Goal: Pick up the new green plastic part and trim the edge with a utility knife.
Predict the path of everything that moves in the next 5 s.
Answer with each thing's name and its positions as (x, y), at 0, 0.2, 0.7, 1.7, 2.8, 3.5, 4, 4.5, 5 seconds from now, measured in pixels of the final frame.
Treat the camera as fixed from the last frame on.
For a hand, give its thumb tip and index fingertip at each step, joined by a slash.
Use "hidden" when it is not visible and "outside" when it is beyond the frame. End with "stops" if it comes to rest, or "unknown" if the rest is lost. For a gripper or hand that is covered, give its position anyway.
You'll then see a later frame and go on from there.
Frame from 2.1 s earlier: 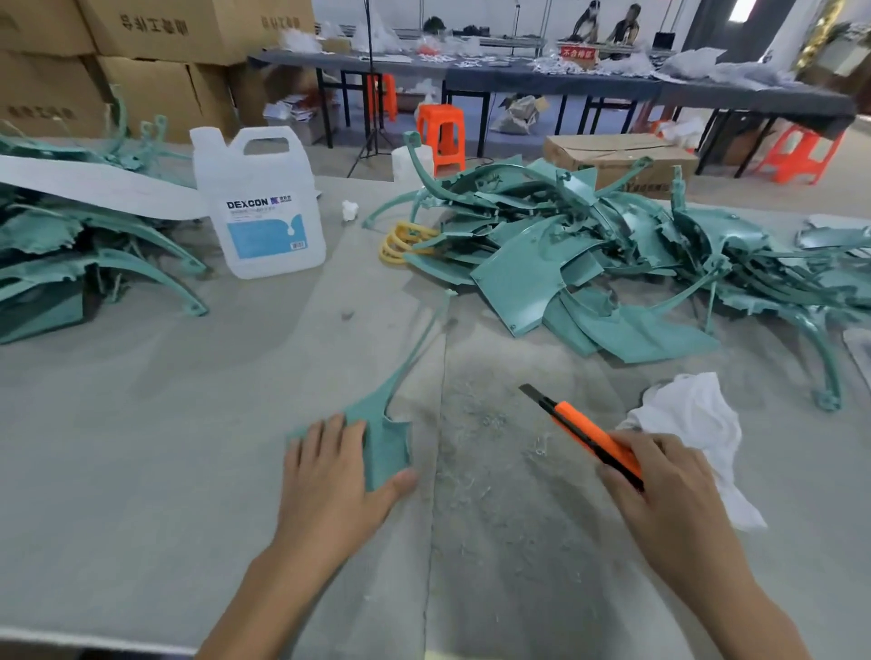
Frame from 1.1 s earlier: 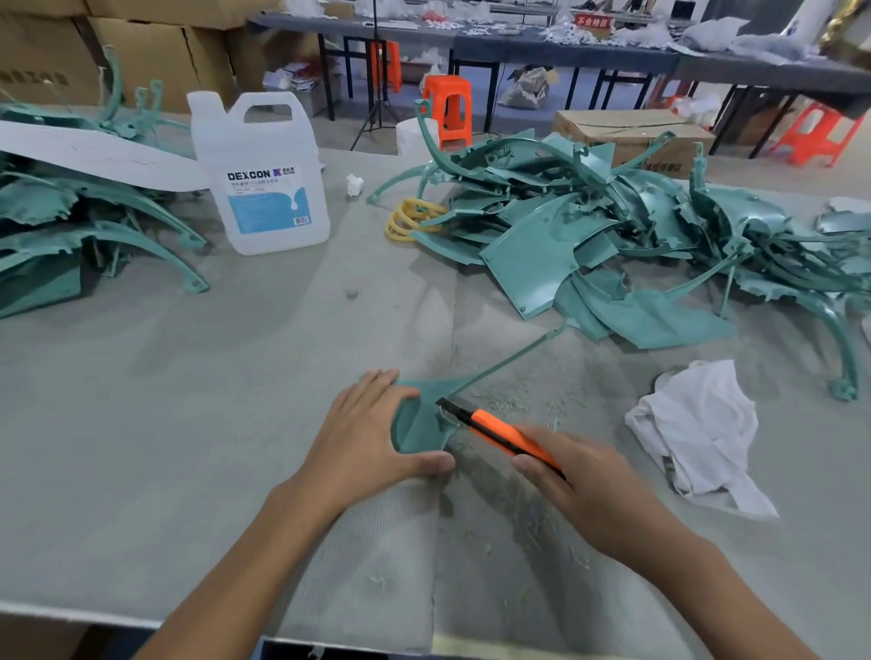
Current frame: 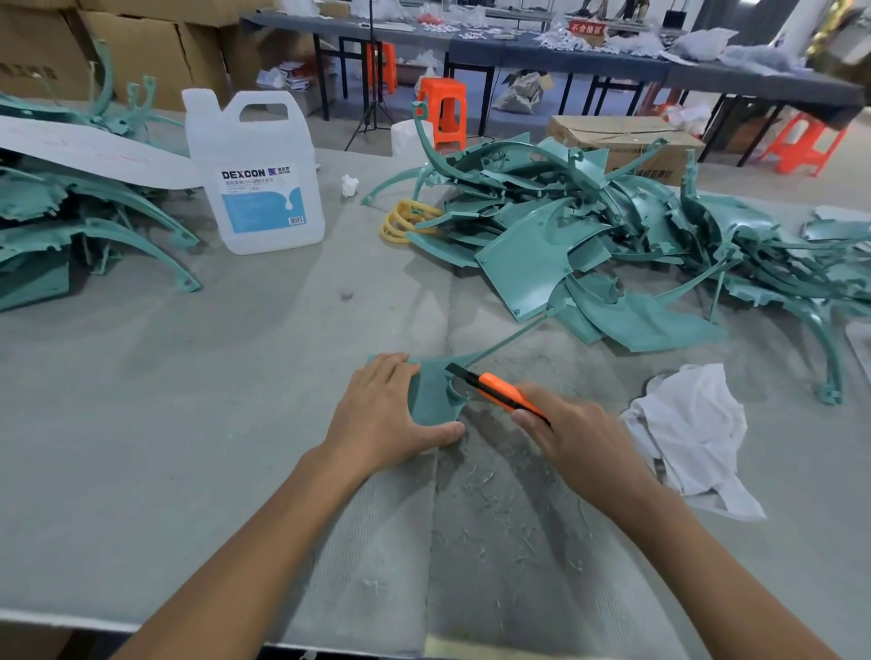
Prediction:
green plastic part with a curved arm: (433, 386) (430, 392) (429, 396) (442, 398) (459, 394) (456, 393) (434, 426) (432, 466) (444, 465)
orange and black utility knife: (508, 395) (509, 399) (517, 422) (518, 400) (552, 381) (588, 368) (619, 358) (597, 364) (577, 363)
left hand: (461, 425)/(415, 360) (458, 436)/(415, 366) (455, 445)/(414, 382) (475, 441)/(428, 375) (500, 438)/(434, 391) (498, 441)/(432, 391) (483, 463)/(418, 409) (530, 341)/(520, 356) (523, 335)/(505, 368)
right hand: (516, 410)/(511, 390) (521, 412)/(517, 395) (530, 434)/(520, 420) (528, 418)/(529, 400) (552, 393)/(560, 376) (597, 384)/(598, 366) (619, 381)/(624, 367) (588, 375)/(595, 369) (578, 368)/(579, 382)

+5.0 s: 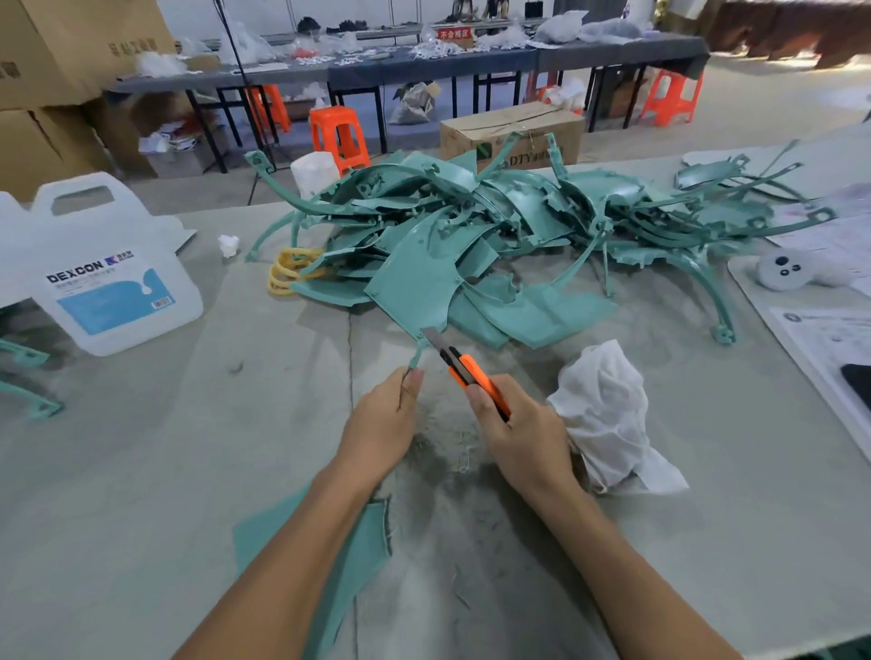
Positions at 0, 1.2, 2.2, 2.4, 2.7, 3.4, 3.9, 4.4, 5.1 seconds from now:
green plastic part with a curved arm: (365, 533) (345, 527) (344, 529) (352, 536) (347, 546) (338, 435) stops
orange and black utility knife: (478, 381) (484, 371) (475, 374) (479, 370) (494, 368) (445, 450) (440, 447) (436, 444) (440, 431)
left hand: (417, 367)/(411, 405) (410, 360)/(400, 398) (417, 360)/(404, 402) (425, 364)/(416, 401) (384, 436)/(310, 372) (329, 464)/(319, 422) stops
right hand: (477, 387)/(487, 399) (478, 383)/(487, 394) (474, 388)/(485, 394) (477, 383)/(487, 393) (491, 378)/(494, 393) (444, 462)/(471, 460) (436, 455)/(463, 454) (436, 451)/(462, 447) (438, 442)/(467, 441)

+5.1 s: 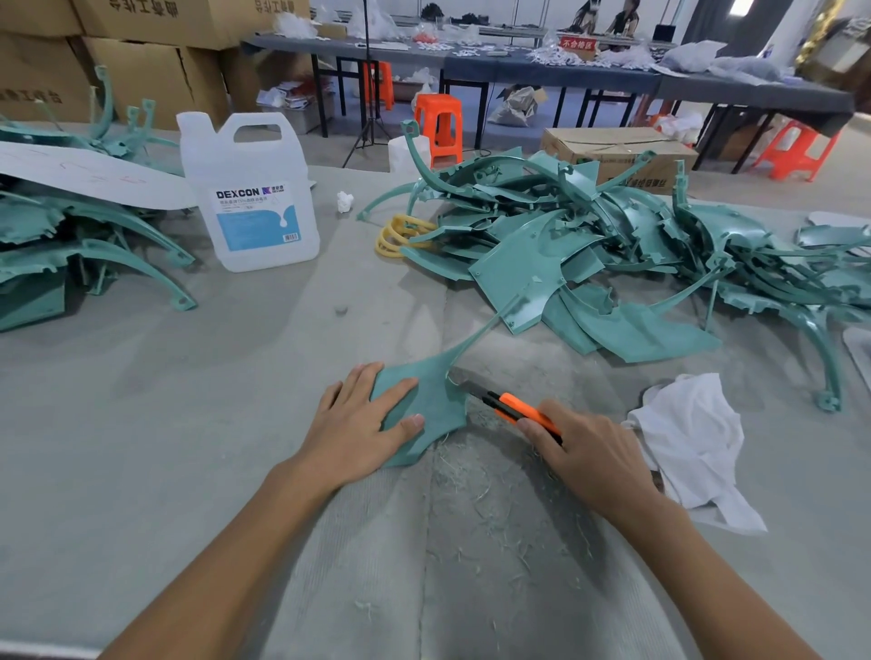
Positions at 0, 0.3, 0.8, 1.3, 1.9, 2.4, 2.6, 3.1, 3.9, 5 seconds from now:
green plastic part with a curved arm: (429, 392) (430, 392) (428, 392) (429, 390) (428, 393) (417, 397) (414, 397) (415, 368) (414, 362) (423, 382)
orange and black utility knife: (524, 412) (525, 415) (534, 440) (533, 433) (531, 440) (549, 414) (547, 417) (480, 423) (515, 388) (466, 388)
left hand: (417, 413)/(409, 376) (415, 414)/(409, 377) (415, 413)/(408, 376) (414, 413)/(408, 376) (414, 413)/(408, 377) (420, 465)/(395, 374) (403, 464)/(388, 394) (399, 403)/(392, 374) (387, 393)/(388, 370) (418, 397)/(408, 419)
right hand: (523, 421)/(546, 430) (523, 425)/(544, 430) (535, 449)/(562, 456) (533, 447)/(559, 451) (531, 450)/(552, 453) (555, 428)/(568, 440) (553, 429)/(567, 442) (483, 437)/(494, 458) (512, 395)/(525, 418) (464, 408)/(478, 431)

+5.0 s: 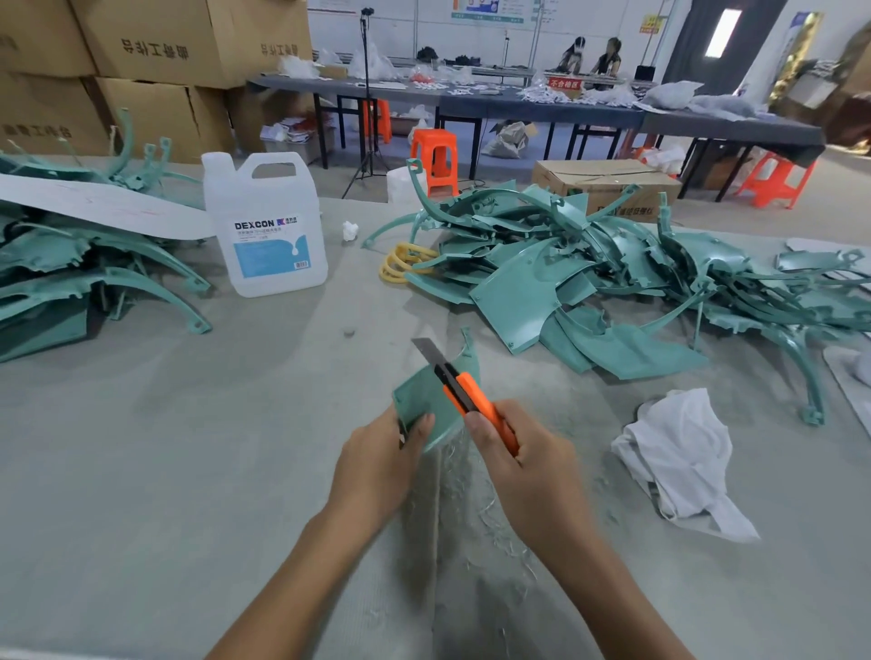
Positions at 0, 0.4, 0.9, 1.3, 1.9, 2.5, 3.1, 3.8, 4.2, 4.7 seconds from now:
green plastic part with a curved arm: (430, 397) (440, 381) (441, 396) (436, 400) (438, 398) (495, 331) (390, 414) (393, 429) (382, 440) (379, 441)
orange and black utility knife: (472, 400) (450, 424) (524, 387) (495, 395) (517, 348) (570, 305) (476, 430) (448, 422) (426, 428) (413, 449)
left hand: (426, 411)/(416, 433) (412, 416)/(403, 446) (422, 413)/(405, 450) (423, 414)/(409, 446) (417, 407)/(434, 388) (343, 305)/(355, 392) (385, 420)/(365, 433) (379, 414)/(373, 425) (374, 410)/(359, 425) (367, 414)/(355, 429)
right hand: (472, 419)/(484, 441) (450, 444)/(472, 456) (521, 395)/(536, 408) (497, 409)/(511, 423) (500, 369)/(522, 386) (531, 324)/(548, 337) (464, 440)/(461, 444) (444, 432)/(446, 385) (429, 434)/(422, 408) (414, 459)/(417, 447)

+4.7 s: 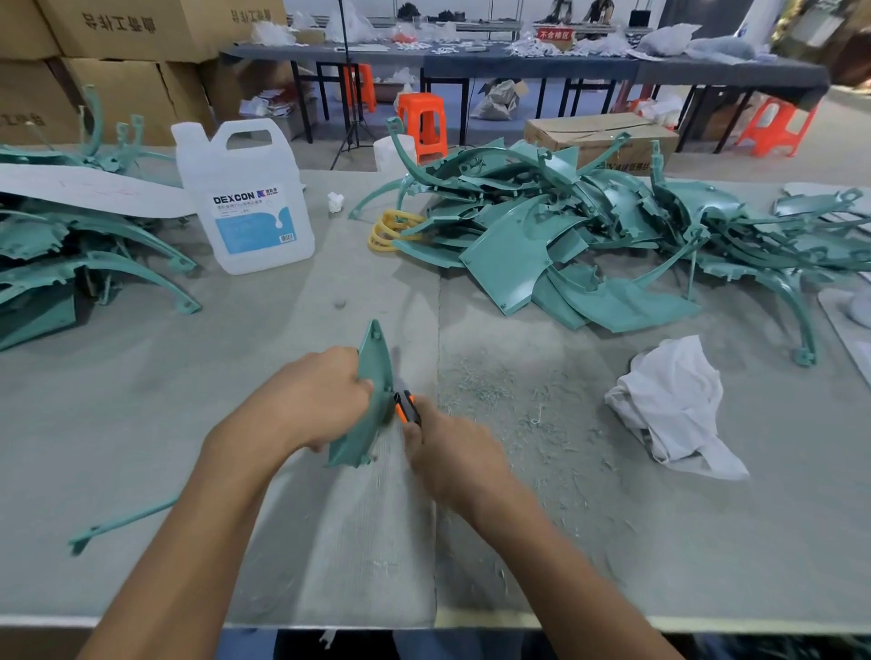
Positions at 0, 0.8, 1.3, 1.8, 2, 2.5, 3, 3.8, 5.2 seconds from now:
green plastic part with a curved arm: (373, 404) (367, 407) (369, 408) (371, 404) (379, 386) (403, 394) (408, 396) (380, 406) (363, 414)
orange and black utility knife: (408, 412) (394, 399) (403, 371) (415, 416) (443, 398) (450, 359) (447, 358) (442, 452) (393, 416)
left hand: (359, 378)/(348, 394) (350, 379)/(344, 398) (355, 379)/(351, 397) (361, 382)/(352, 397) (365, 385)/(353, 396) (401, 388)/(401, 378) (429, 447)/(437, 353) (370, 436)/(363, 385) (364, 421)/(361, 385)
right hand: (410, 421)/(413, 410) (397, 412)/(401, 380) (409, 376)/(404, 344) (419, 415)/(411, 406) (433, 401)/(453, 423) (428, 399)/(455, 389) (407, 394)/(441, 391) (468, 478)/(475, 467) (412, 434)/(426, 458)

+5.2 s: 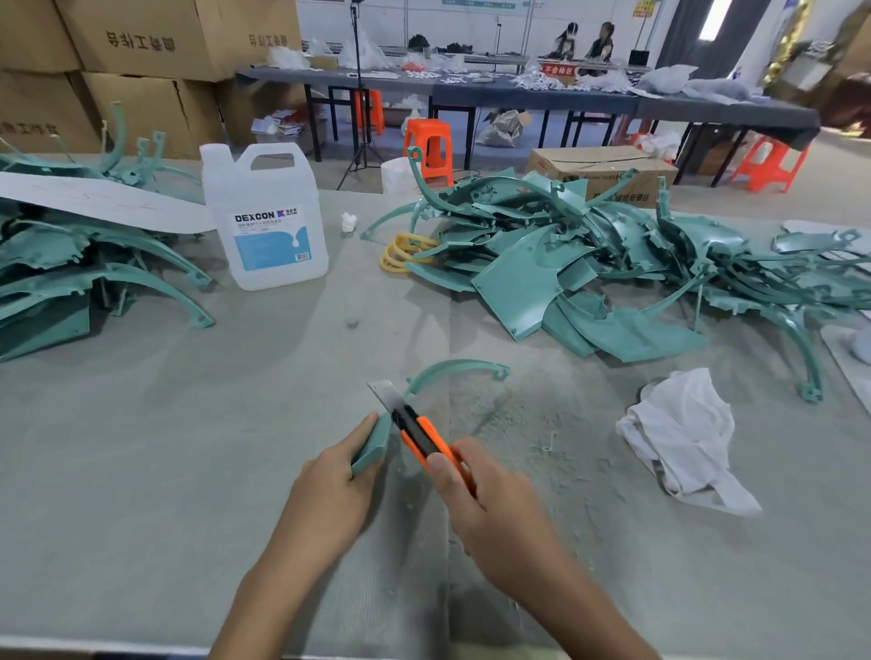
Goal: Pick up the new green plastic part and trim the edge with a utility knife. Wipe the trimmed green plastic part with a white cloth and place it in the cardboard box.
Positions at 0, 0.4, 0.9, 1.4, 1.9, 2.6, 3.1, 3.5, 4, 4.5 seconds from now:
green plastic part with a curved arm: (378, 435) (387, 428) (398, 428) (398, 433) (397, 431) (397, 428) (396, 431) (425, 445) (363, 438) (379, 398)
orange and black utility knife: (429, 444) (547, 390) (522, 385) (502, 386) (559, 379) (570, 387) (590, 438) stops
white cloth: (683, 435) (683, 435) (683, 435) (683, 435) (683, 435) (683, 435) (673, 440) (474, 399) (523, 315) (398, 394)
left hand: (379, 443)/(376, 406) (383, 442)/(377, 404) (382, 458)/(380, 408) (380, 463)/(378, 409) (384, 454)/(378, 407) (385, 453)/(379, 406) (387, 456)/(381, 407) (413, 481)/(446, 429) (371, 477)/(385, 450) (358, 395)/(429, 372)
right hand: (432, 459)/(445, 483) (538, 388)/(557, 404) (505, 381)/(530, 405) (481, 388)/(514, 394) (547, 376)/(573, 400) (561, 388)/(583, 404) (661, 429)/(657, 424) (463, 359)/(450, 364) (584, 254)/(562, 269) (407, 359)/(407, 337)

